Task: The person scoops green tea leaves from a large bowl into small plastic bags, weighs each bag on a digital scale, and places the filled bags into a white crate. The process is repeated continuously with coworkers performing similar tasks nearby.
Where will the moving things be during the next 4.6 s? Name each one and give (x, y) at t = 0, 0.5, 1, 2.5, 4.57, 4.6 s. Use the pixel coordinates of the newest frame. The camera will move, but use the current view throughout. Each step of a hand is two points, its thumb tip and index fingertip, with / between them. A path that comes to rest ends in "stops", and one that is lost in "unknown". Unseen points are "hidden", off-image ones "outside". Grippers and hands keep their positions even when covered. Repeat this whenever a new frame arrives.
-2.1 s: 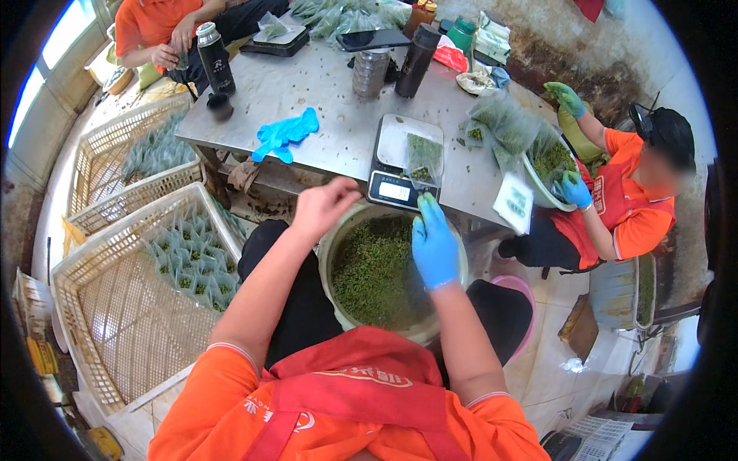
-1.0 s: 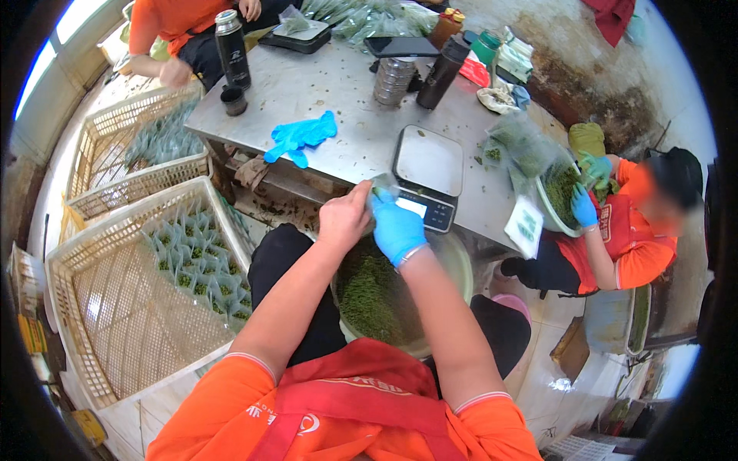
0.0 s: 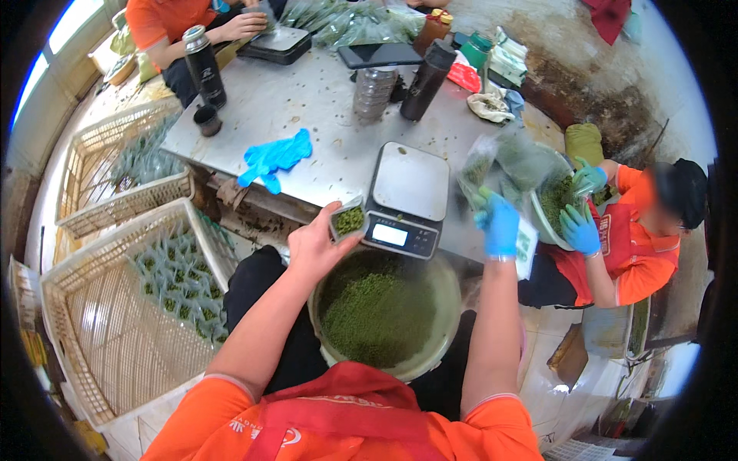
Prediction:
small clear bag of greens: (348, 219) (186, 240) (195, 324) hidden hidden hidden
small clear bag of greens: (475, 179) (431, 185) (424, 179) (419, 186) (418, 192) (418, 192)
left hand: (359, 236)/(338, 203) (191, 255)/(180, 239) (203, 332)/(195, 331) (366, 323)/(369, 312) (374, 313)/(376, 306) (374, 315)/(376, 307)
right hand: (492, 197)/(483, 189) (435, 232)/(433, 213) (384, 307)/(384, 291) (417, 230)/(415, 200) (428, 248)/(424, 235) (432, 243)/(428, 229)

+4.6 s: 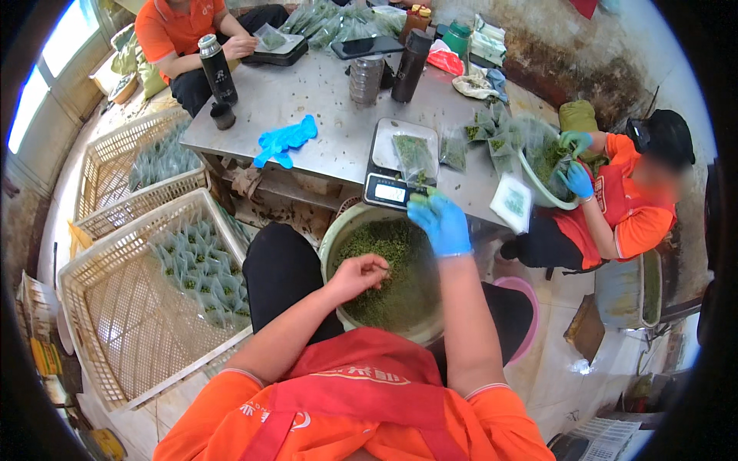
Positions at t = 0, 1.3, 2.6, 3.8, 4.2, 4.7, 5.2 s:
small clear bag of greens: (414, 157) (358, 180) (350, 184) (214, 315) hidden hidden hidden
small clear bag of greens: (453, 150) (453, 150) (456, 142) (418, 161) stops
left hand: (385, 273)/(386, 267) (353, 202)/(345, 180) (362, 197)/(336, 175) (228, 325)/(215, 322) (207, 307)/(190, 291) (330, 245)/(329, 233) (388, 267)/(391, 251)
right hand: (430, 200)/(426, 190) (365, 202)/(359, 188) (466, 138)/(467, 134) (389, 294)/(397, 283) (392, 284)/(395, 282) (421, 192)/(421, 176) (398, 259)/(399, 252)

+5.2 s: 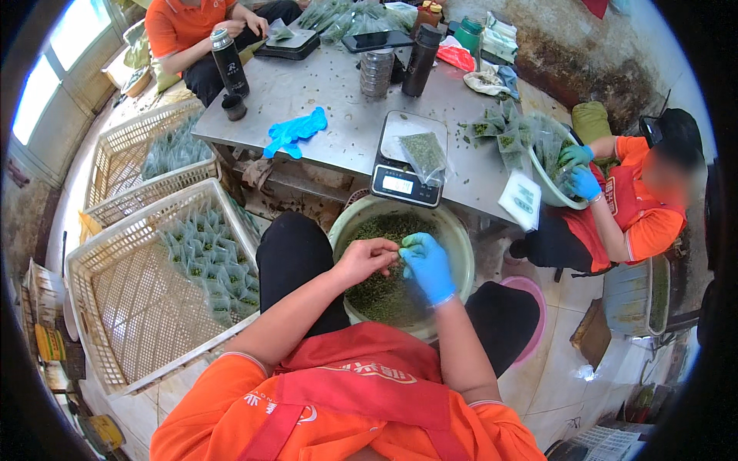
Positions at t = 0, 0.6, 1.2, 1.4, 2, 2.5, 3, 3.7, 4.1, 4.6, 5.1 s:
small clear bag of greens: (423, 156) (423, 156) (423, 154) (422, 155) (423, 157) (423, 157) (423, 155) (423, 156) (423, 156) (423, 156) (409, 147)
left hand: (393, 259)/(397, 244) (395, 270)/(396, 258) (390, 260)/(391, 247) (392, 256)/(390, 248) (395, 251)/(395, 229) (392, 265)/(389, 264) (396, 271)/(394, 259) (393, 265)/(391, 254) (391, 259)/(390, 250) (390, 249)/(388, 238) (364, 185)/(357, 170)
right hand: (403, 252)/(404, 245) (419, 244)/(421, 230) (430, 200)/(439, 179) (433, 203)/(439, 180) (407, 236)/(408, 231) (415, 244)/(417, 240) (427, 207)/(432, 189) (430, 201)/(437, 180) (463, 198)/(466, 185) (436, 237)/(433, 225) (420, 172)/(414, 161)

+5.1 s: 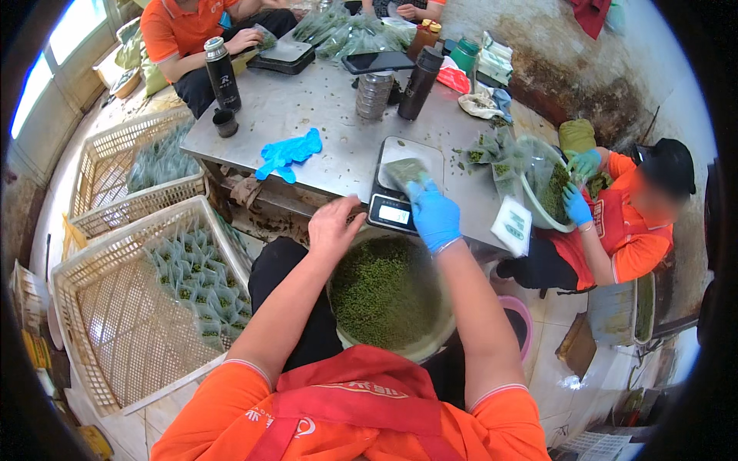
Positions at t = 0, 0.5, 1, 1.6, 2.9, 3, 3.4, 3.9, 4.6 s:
small clear bag of greens: (407, 174) (364, 201) (351, 197) (353, 200) (194, 311) (186, 303) hidden hidden hidden
small clear bag of greens: hidden hidden (478, 147) (468, 162) (425, 176) (425, 176) (425, 176) (425, 180) (424, 183)
left hand: (362, 213)/(355, 198) (358, 226)/(348, 193) (356, 215)/(339, 193) (363, 210)/(337, 192) (198, 314)/(185, 308) (191, 308)/(176, 299) (325, 278)/(328, 268) (365, 280)/(368, 270) (378, 290)/(375, 287)
right hand: (417, 200)/(412, 189) (366, 223)/(356, 211) (440, 168)/(443, 150) (479, 166)/(477, 156) (390, 302)/(396, 284) (390, 305)/(397, 288) (390, 298)/(393, 295) (421, 216)/(424, 202) (392, 283)/(393, 276)

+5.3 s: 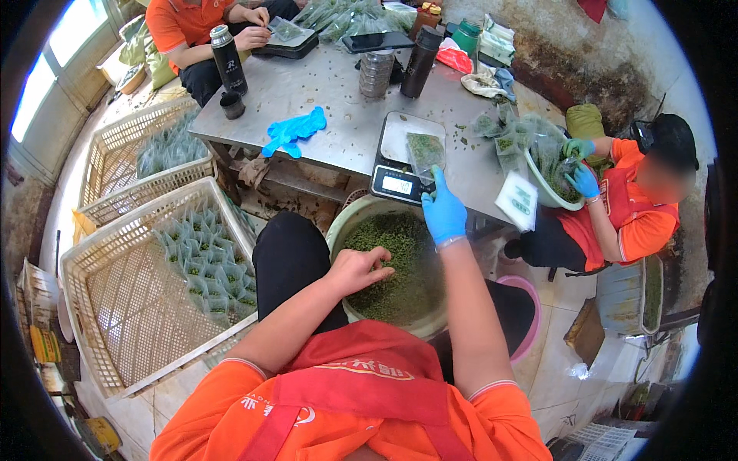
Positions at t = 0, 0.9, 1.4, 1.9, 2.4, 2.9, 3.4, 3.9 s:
small clear bag of greens: (426, 154) (423, 162) (423, 162) (423, 162) (423, 162) (423, 162) (420, 148) (365, 171)
left hand: (390, 271)/(385, 257) (383, 255)/(385, 232) (389, 270)/(385, 270) (388, 263)/(387, 261) (383, 268)/(383, 264) (390, 255)/(387, 247) (364, 193)/(357, 180) (356, 193)/(354, 170)
right hand: (428, 196)/(435, 172) (412, 229)/(421, 231) (400, 252)/(405, 247) (400, 260)/(398, 248) (400, 282)/(398, 279) (430, 224)/(432, 209) (416, 172)/(416, 159) (363, 199)/(359, 188)

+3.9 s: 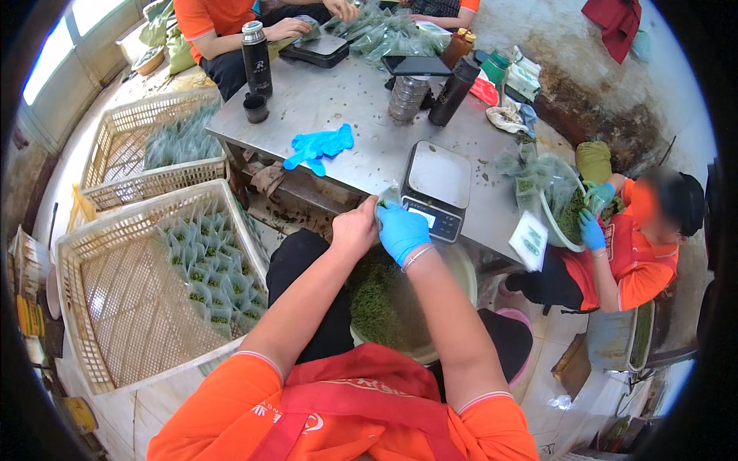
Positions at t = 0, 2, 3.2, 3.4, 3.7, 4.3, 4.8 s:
small clear bag of greens: (389, 197) (163, 290) hidden hidden hidden hidden hidden
left hand: (375, 218)/(376, 194) (163, 283)/(162, 291) (385, 285)/(386, 274) (386, 286)/(386, 276) (392, 282)/(396, 264) (399, 289)/(399, 287) (397, 280)/(397, 274)
right hand: (383, 225)/(379, 213) (409, 289)/(410, 270) (442, 236)/(444, 212) (444, 216)/(444, 194) (435, 250)/(441, 242) (406, 289)/(406, 278) (420, 282)/(420, 278)

